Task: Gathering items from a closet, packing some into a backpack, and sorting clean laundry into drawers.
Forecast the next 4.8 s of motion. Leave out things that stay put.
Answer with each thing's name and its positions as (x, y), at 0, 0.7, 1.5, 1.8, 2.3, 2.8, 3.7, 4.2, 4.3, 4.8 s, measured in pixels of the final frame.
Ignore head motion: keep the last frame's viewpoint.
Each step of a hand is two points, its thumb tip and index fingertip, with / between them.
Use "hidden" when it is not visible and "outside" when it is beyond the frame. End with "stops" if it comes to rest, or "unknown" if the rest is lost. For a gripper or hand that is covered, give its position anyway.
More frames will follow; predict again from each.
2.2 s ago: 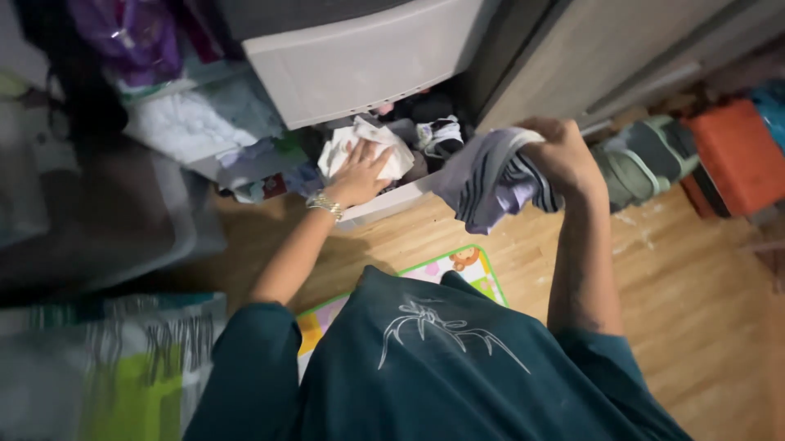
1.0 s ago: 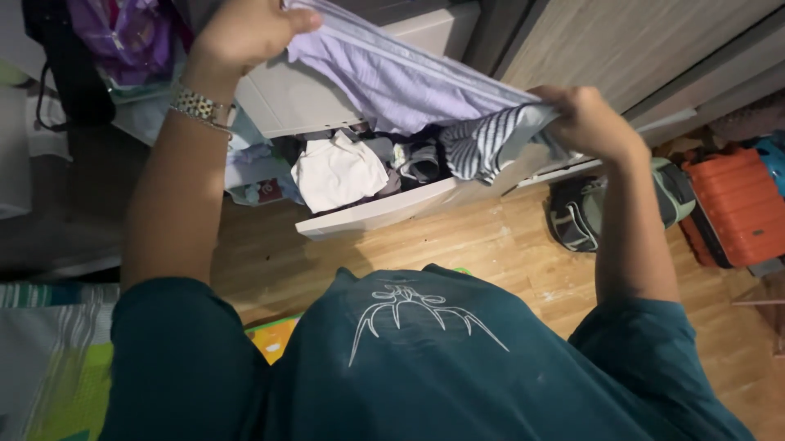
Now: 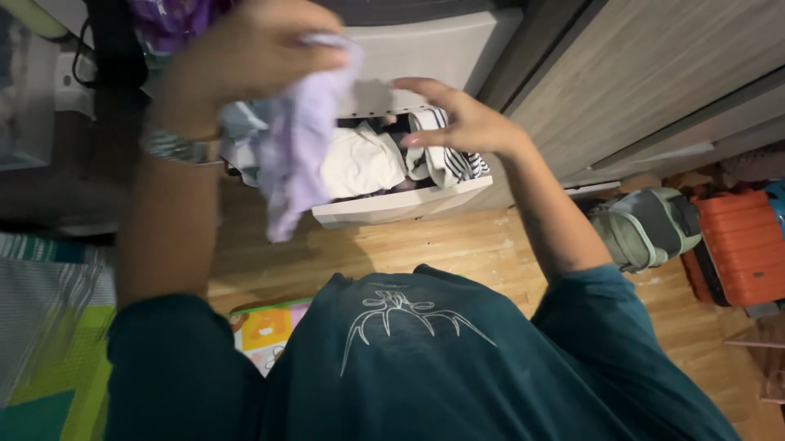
lavender underwear: (302, 135) (342, 112) (390, 169) (390, 165) (392, 164) (388, 164) (396, 182) (398, 173) (395, 170) (392, 143)
left hand: (337, 54)/(338, 41) (264, 7)/outside (301, 194)/(304, 196) (314, 185)/(313, 170) (360, 207)/(363, 198) (356, 185)/(348, 183) (371, 196)/(365, 192) (368, 195)/(368, 187) (370, 176)/(366, 169) (375, 133)/(377, 114)
right hand: (408, 147)/(401, 86) (445, 134)/(441, 133) (470, 198)/(469, 200) (474, 184)/(488, 173) (439, 203)/(430, 191) (420, 195)/(416, 175) (421, 192)/(430, 181) (422, 204)/(401, 182) (428, 189)/(406, 166) (421, 173)/(416, 152)

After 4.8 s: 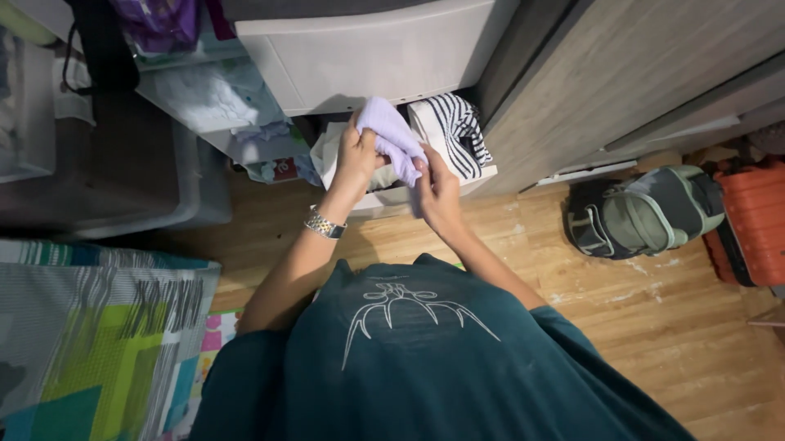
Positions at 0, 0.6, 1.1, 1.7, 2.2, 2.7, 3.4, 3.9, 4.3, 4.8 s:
lavender underwear: (390, 135) (411, 149) (399, 174) (388, 168) (400, 178) (411, 167) (411, 162) (385, 172) (400, 170) (378, 197)
left hand: (373, 126)/(374, 105) (408, 183)/(384, 145) (384, 179)/(390, 151) (379, 163)/(368, 151) (378, 165)/(390, 158) (372, 155)/(387, 149) (386, 168)/(377, 150) (349, 152)/(375, 149) (389, 183)/(391, 158) (356, 182)/(364, 178)
right hand: (421, 166)/(415, 144) (431, 140)/(416, 131) (403, 167)/(406, 167) (406, 173)/(397, 164) (433, 166)/(408, 164) (458, 147)/(411, 149) (448, 149)/(430, 146) (417, 164)/(406, 158) (427, 162)/(415, 160) (401, 187)/(385, 194)

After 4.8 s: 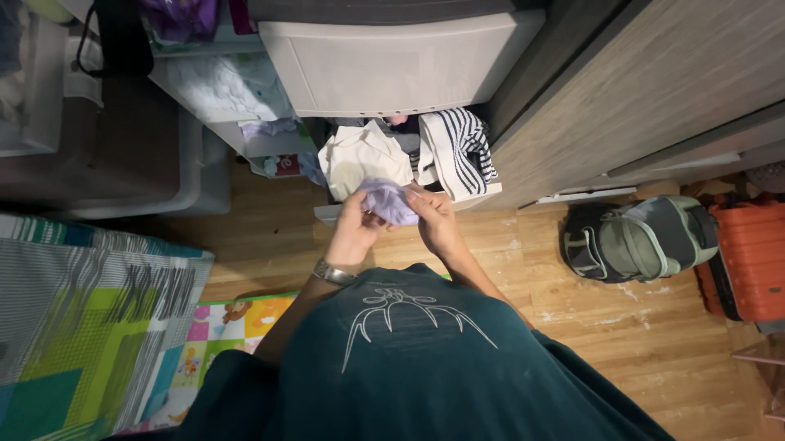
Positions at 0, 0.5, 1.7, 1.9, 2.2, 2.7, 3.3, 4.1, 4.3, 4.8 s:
lavender underwear: (389, 202) (396, 205) (383, 182) (386, 133) (456, 107) (517, 121) (456, 114) (421, 125) (421, 123) (406, 125)
navy and white striped underwear: (456, 149) (456, 149) (452, 139) (446, 142) (509, 146) (557, 191) (566, 211) (551, 206) (545, 205) (505, 183)
left hand: (367, 186)/(374, 182) (359, 185)/(375, 180) (370, 180)/(373, 176) (406, 181)/(401, 180) (455, 174)/(456, 167) (488, 190)/(501, 183) (463, 160)/(469, 159) (410, 143)/(423, 128) (435, 158)/(432, 130) (402, 131)/(416, 118)
right hand: (414, 195)/(397, 200) (436, 162)/(426, 178) (435, 166)/(447, 157) (459, 148)/(465, 147) (527, 147)/(530, 143) (587, 191)/(593, 189) (602, 216)/(606, 214) (602, 213)/(586, 196) (594, 205)/(573, 191) (574, 198)/(582, 183)

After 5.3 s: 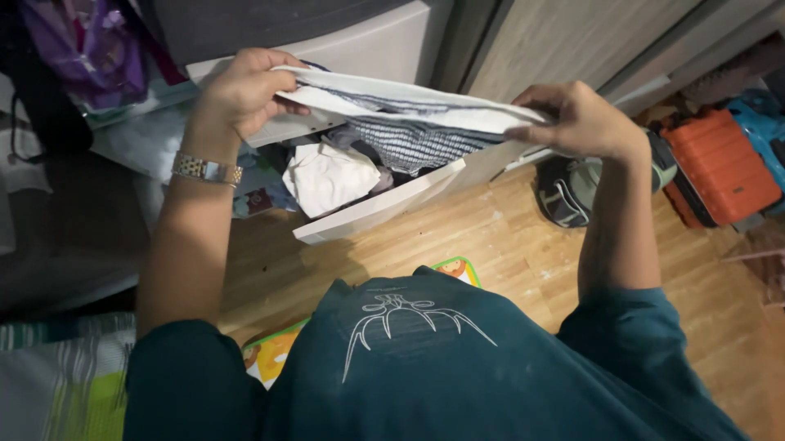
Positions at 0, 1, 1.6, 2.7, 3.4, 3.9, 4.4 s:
navy and white striped underwear: (415, 125) (386, 104) (361, 194) (345, 188) (340, 196) stops
left hand: (297, 83)/(312, 80) (248, 73)/(254, 63) (283, 240)/(288, 223) (248, 161)/(252, 161) (299, 166)/(304, 165) (297, 180)/(304, 176) (295, 176)/(308, 167)
right hand: (515, 134)/(513, 118) (527, 61)/(517, 51) (458, 227)/(447, 207) (436, 150)/(433, 144) (370, 165)/(367, 158) (360, 175)/(350, 156) (370, 183)/(356, 174)

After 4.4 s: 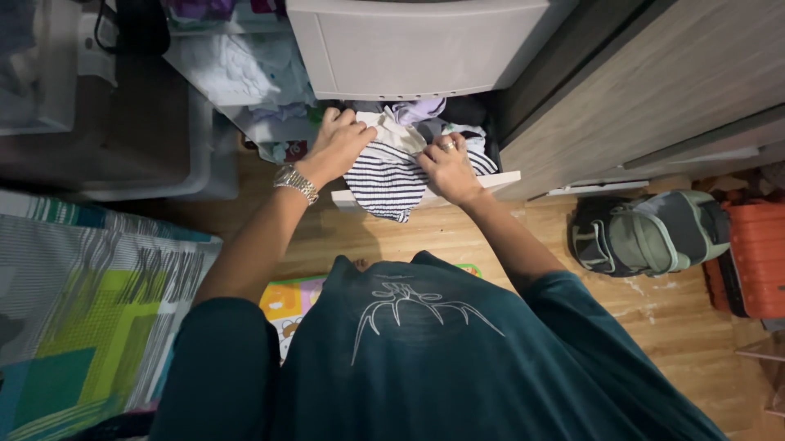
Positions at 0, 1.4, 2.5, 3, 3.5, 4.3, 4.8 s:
navy and white striped underwear: (390, 175) (392, 181) (414, 138) (429, 113) (409, 143) (427, 138) (424, 152)
left hand: (358, 140)/(372, 134) (375, 174)/(377, 161) (417, 118)/(404, 111) (404, 133)/(385, 116) (398, 140)/(387, 87) (411, 141)/(390, 119) (387, 121)/(416, 120)
right hand: (427, 168)/(417, 156) (406, 171)/(406, 162) (441, 124)/(423, 120) (422, 135)/(441, 106) (410, 160)/(408, 130) (454, 135)/(436, 131) (459, 126)/(424, 130)

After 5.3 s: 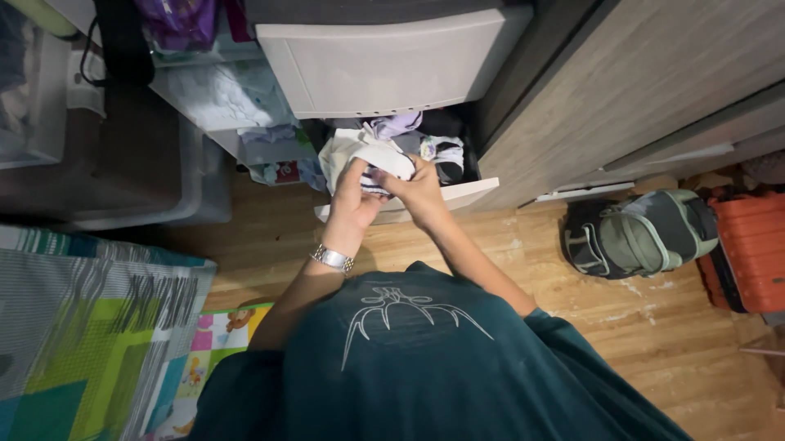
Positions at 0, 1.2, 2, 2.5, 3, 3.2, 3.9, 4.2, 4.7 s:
navy and white striped underwear: (386, 168) (404, 179) (420, 128) (420, 126) (425, 126) (425, 126) hidden hidden hidden
white shorts: (345, 152) (345, 152) (345, 152) (345, 152) (345, 152) (345, 152) (380, 131) (377, 141) (389, 126)
left hand: (370, 156)/(379, 151) (369, 166)/(378, 165) (381, 195)/(393, 160) (394, 196)/(397, 152) (387, 212)/(383, 170) (366, 165)/(349, 138) (393, 102)/(397, 87) (397, 111)/(379, 102) (319, 71)/(323, 70)
right hand: (382, 171)/(382, 166) (429, 149)/(424, 155) (404, 147)/(437, 115) (407, 155)/(439, 115) (405, 218)/(401, 148) (402, 213)/(400, 144) (417, 110)/(419, 98) (456, 95)/(472, 86) (493, 96)/(500, 78)

